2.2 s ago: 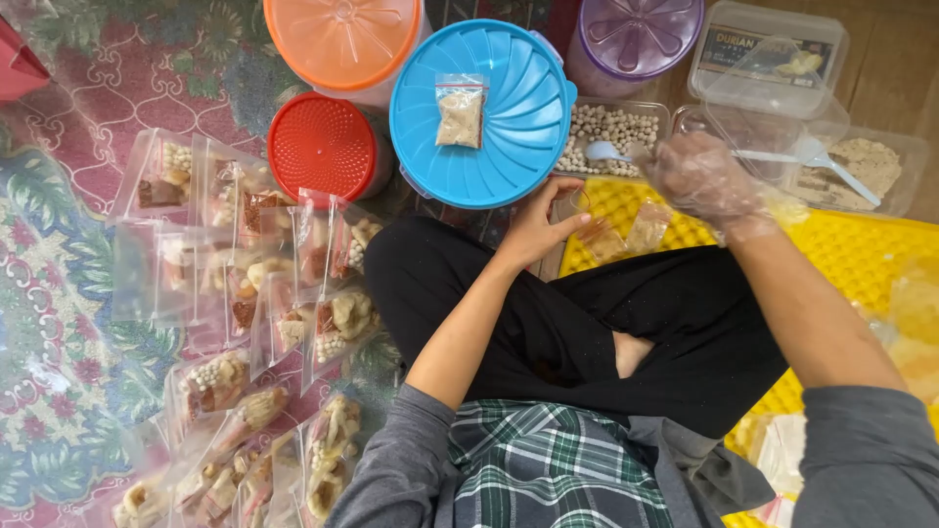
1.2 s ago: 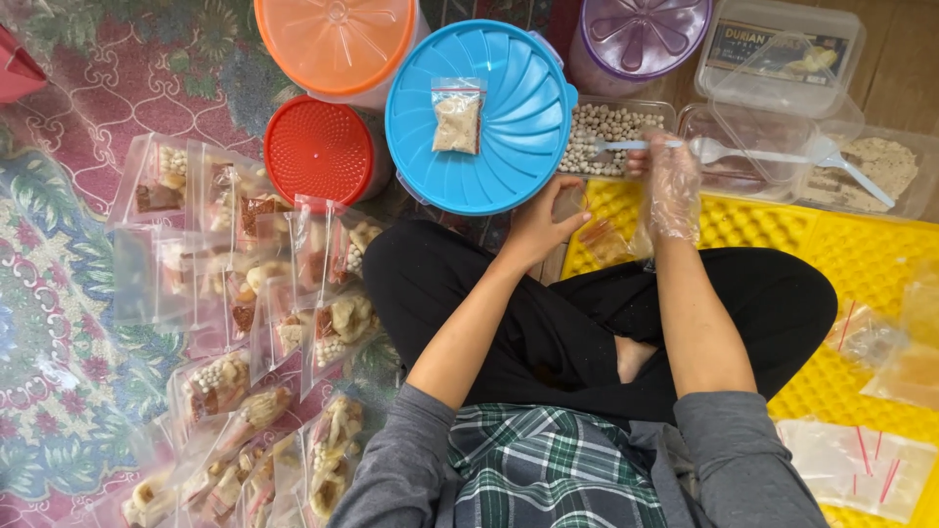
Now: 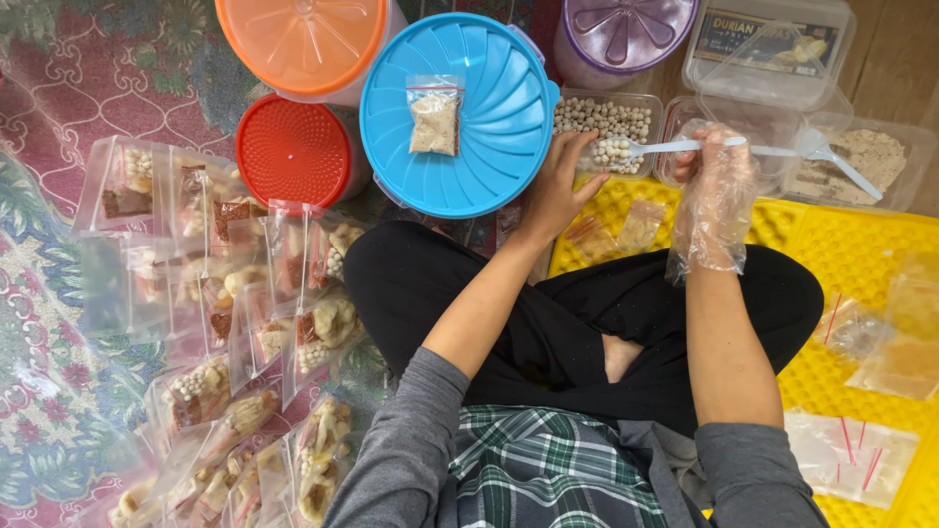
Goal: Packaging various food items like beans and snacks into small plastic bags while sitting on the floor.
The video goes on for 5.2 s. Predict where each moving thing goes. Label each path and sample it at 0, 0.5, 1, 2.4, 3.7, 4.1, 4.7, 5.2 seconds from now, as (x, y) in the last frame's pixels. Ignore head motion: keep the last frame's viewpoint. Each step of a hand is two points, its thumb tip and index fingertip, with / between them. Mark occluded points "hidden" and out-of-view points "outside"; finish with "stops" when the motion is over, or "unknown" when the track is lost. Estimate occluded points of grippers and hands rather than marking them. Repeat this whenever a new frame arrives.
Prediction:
pale blue plastic spoon: (668, 147) (641, 146) (686, 123) (622, 143) stops
small zip bag for white beans: (590, 161) (594, 154) (593, 135) (520, 253) (502, 237) (493, 236) (509, 254) (572, 198)
left hand: (608, 173)/(598, 133) (612, 165)/(602, 127) (610, 143)/(599, 107) (530, 284)/(536, 223) (520, 269)/(512, 205) (511, 267)/(505, 201) (519, 282)/(519, 224) (591, 217)/(587, 170)
right hand: (712, 133)/(698, 135) (663, 131)/(652, 138) (732, 115)/(711, 117) (613, 200)/(611, 202) (597, 192)/(599, 207) (573, 183)/(573, 172) (563, 211)/(566, 198) (604, 146)/(620, 144)

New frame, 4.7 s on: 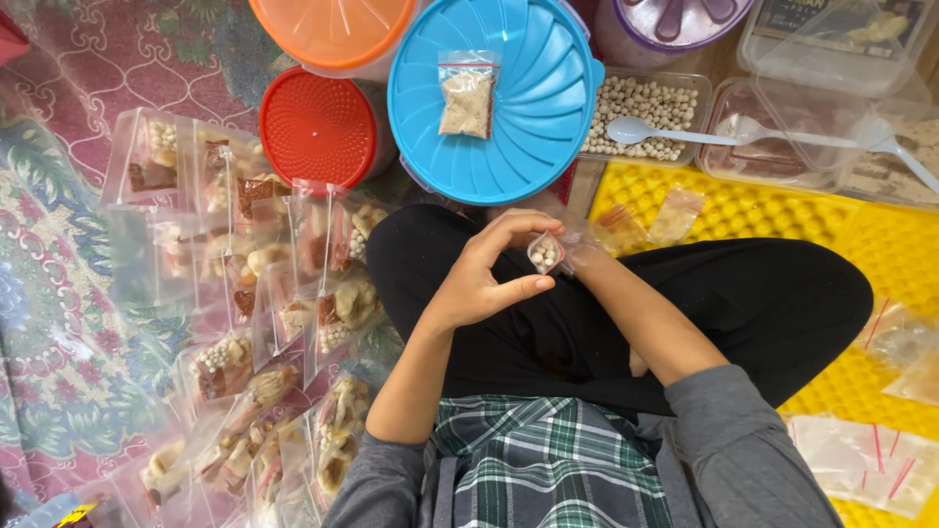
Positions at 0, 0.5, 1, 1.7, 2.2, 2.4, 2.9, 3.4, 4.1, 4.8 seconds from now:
pale blue plastic spoon: (668, 133) (668, 133) (672, 126) (677, 110) (725, 128) (711, 141) (692, 144) (672, 127) (695, 141) (721, 128)
small zip bag for white beans: (546, 254) (613, 194) (610, 156) (609, 154) (607, 148) (613, 146) (611, 145) (607, 158) (613, 148) (609, 142)
left hand: (556, 284)/(558, 223) (632, 215)/(631, 164) (630, 168)/(629, 127) (626, 169)/(628, 127) (629, 165)/(627, 123) (629, 164)/(627, 119) (629, 158)/(627, 115) (633, 173)/(628, 130) (630, 164)/(624, 117) (628, 160)/(619, 116)
right hand: (594, 199)/(599, 186) (646, 134)/(664, 133) (694, 134)/(707, 131) (700, 106)/(685, 96) (783, 129)/(758, 124) (764, 135)/(742, 132) (718, 137)/(704, 136) (703, 121)/(688, 115) (744, 127)/(723, 130) (779, 132)/(760, 125)

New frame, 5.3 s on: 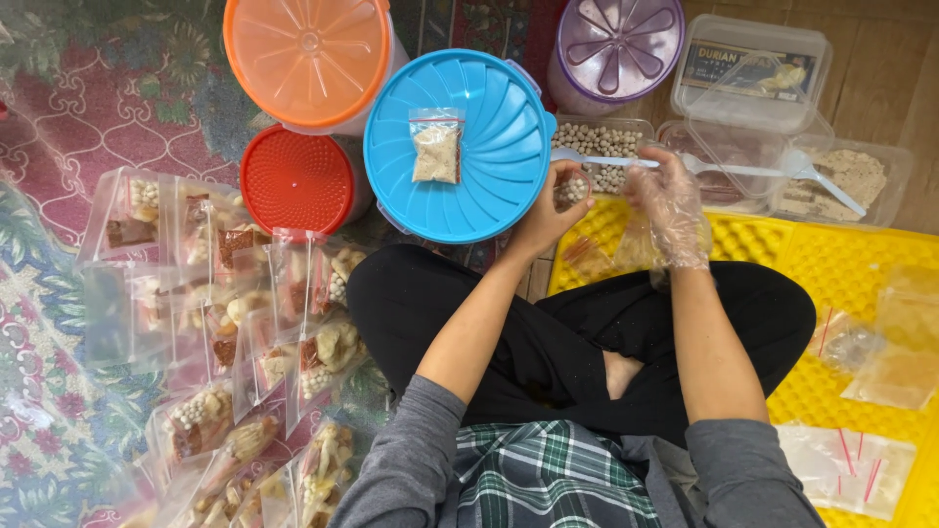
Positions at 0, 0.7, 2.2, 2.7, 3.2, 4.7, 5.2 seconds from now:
small zip bag for white beans: (571, 189) (597, 225) (600, 341) (611, 390) (609, 394) (598, 399) (458, 235)
clear rectangular lid: (751, 129) (763, 135) (723, 172) stops
left hand: (596, 197)/(580, 159) (612, 243)/(616, 211) (619, 369)/(614, 325) (608, 406)/(621, 377) (609, 412)/(621, 399) (602, 411)/(603, 405) (446, 250)/(451, 245)
right hand: (632, 171)/(641, 150) (834, 139)/(834, 138) (618, 391)/(619, 386) (629, 445)/(619, 422) (623, 440)/(631, 433) (609, 430)/(615, 442) (619, 413)/(623, 373)

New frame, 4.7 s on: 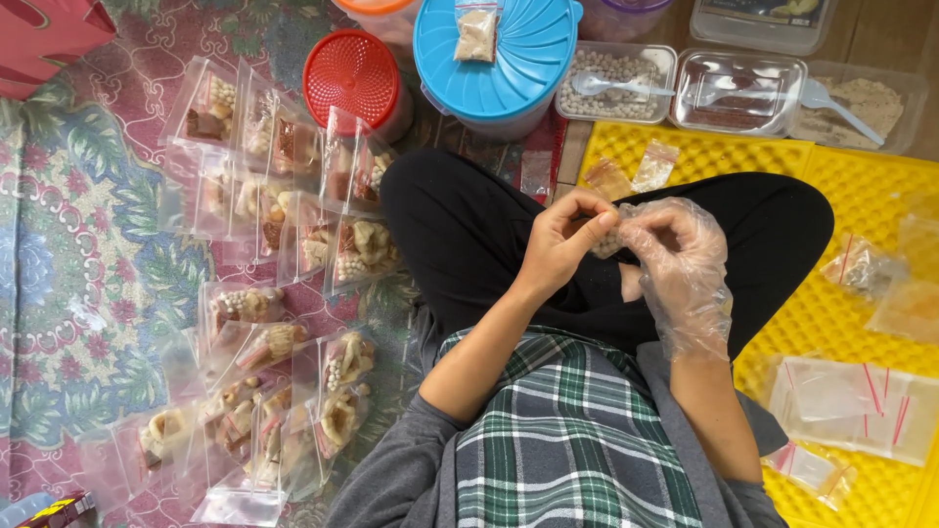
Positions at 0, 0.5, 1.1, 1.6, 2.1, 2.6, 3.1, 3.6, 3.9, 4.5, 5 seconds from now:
small zip bag for white beans: (610, 235) (494, 81) (477, 32) stops
small zip bag for fried snacks: hidden hidden hidden hidden hidden (877, 424) outside (667, 205) (642, 201) (633, 195) (626, 197)
left hand: (613, 216)/(614, 216) (484, 68)/(488, 68) (486, 2)/outside (611, 162)/(607, 144) (637, 185)/(639, 173) (636, 183)/(642, 175) (679, 218)/(687, 213) (656, 237)/(655, 216) (643, 235)/(635, 216) (640, 233)/(634, 218) (629, 222)/(627, 215)
right hand: (619, 223)/(623, 232) (629, 218)/(633, 186) (679, 201)/(679, 176) outside (845, 402)/(885, 399) (870, 413)/(879, 418) (931, 334)/(938, 352) (673, 231)/(685, 236) (643, 225)/(657, 230) (642, 222)/(651, 227) (628, 229)/(635, 222)

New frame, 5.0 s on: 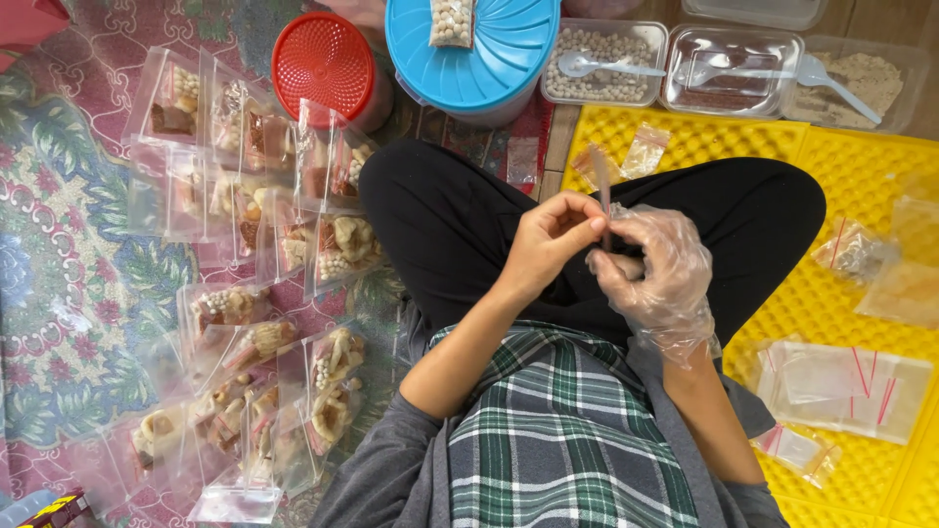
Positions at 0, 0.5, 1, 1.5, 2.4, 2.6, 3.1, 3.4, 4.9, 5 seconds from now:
small zip bag for fried snacks: (603, 198) (602, 194) (609, 165) (610, 123) (590, 99) (586, 91) (589, 87) (588, 92) (584, 55) (582, 51)
left hand: (607, 222)/(605, 215) (582, 197)/(579, 197) (602, 187)/(593, 171) (613, 165)/(629, 87) (608, 107)/(597, 72) (607, 99)/(593, 63) (608, 92)/(597, 56) (611, 98)/(596, 58) (605, 62)/(596, 29) (606, 58)/(596, 25)
right hand: (604, 234)/(611, 227) (623, 189)/(632, 193) (597, 158)/(606, 145) (614, 119)/(630, 99) outside outside outside outside outside outside

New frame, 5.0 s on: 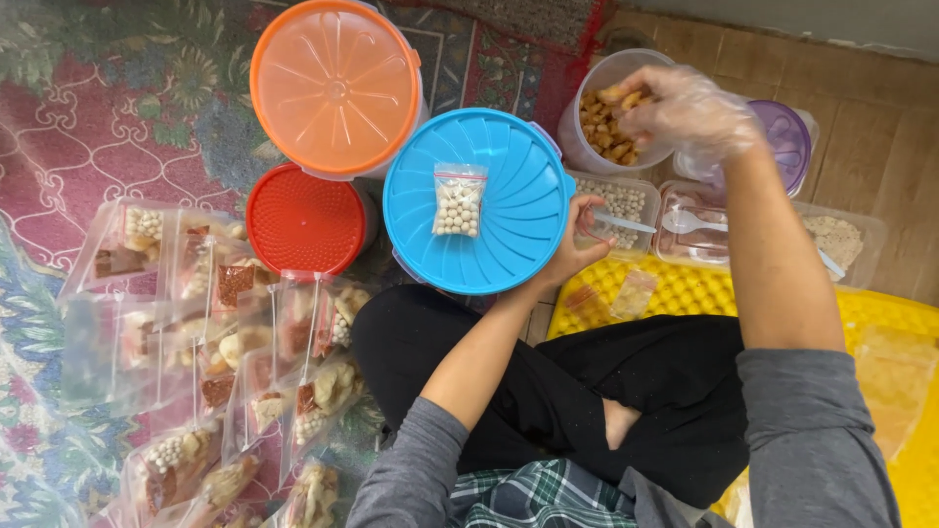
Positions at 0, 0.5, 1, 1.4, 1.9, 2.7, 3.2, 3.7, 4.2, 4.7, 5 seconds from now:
small zip bag for fried snacks: (590, 226) (591, 222) (600, 226) (602, 227) (601, 230) (599, 228) (598, 228) (601, 224) (609, 233) (656, 302) (646, 362)
handful of fried snack pieces: (631, 100) (647, 119) (620, 213) (622, 219) hidden hidden hidden hidden hidden (646, 300) (640, 367)
handful of fried snack pieces: hidden hidden hidden hidden hidden hidden (605, 123) (638, 173) (646, 238) (654, 297) (646, 360)
left hand: (615, 239)/(605, 203) (615, 236)/(603, 199) (620, 241)/(601, 190) (618, 241)/(603, 191) (619, 240)/(606, 196) (620, 240)/(613, 202) (617, 238)/(608, 200) (617, 239)/(603, 194) (626, 251)/(610, 200) (648, 308)/(650, 286) (632, 368)/(642, 336)
right hand: (624, 121)/(614, 102) (661, 144)/(635, 108) (633, 230)/(594, 198) (622, 237)/(597, 200) (632, 189)/(623, 170) (609, 140)/(609, 117) (617, 139)/(613, 137) (617, 196)/(616, 185) (602, 253)/(614, 239) (700, 306)/(701, 297) (680, 389)/(676, 358)

